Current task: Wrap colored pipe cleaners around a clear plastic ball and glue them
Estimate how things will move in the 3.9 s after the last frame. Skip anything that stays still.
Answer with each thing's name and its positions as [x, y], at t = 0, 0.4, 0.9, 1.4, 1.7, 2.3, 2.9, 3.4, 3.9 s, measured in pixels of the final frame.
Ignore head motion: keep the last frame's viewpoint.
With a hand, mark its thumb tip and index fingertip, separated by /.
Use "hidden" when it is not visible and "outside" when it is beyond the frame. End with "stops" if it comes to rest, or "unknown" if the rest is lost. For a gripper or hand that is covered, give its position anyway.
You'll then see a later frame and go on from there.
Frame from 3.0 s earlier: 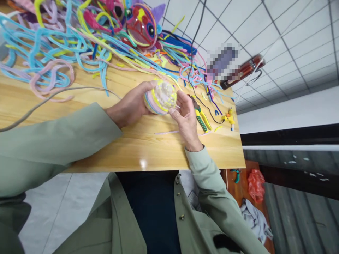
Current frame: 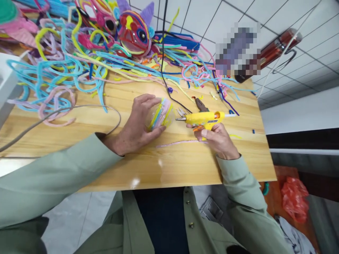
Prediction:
yellow hot glue gun: [206, 120] [196, 122] [193, 121] [191, 119] [192, 118] [192, 119] [195, 116] [192, 119] [192, 118]
right hand: [199, 131]/[197, 134] [191, 135]/[189, 135] [188, 134]/[185, 135] [188, 132]/[183, 132] [190, 131]/[184, 133] stops

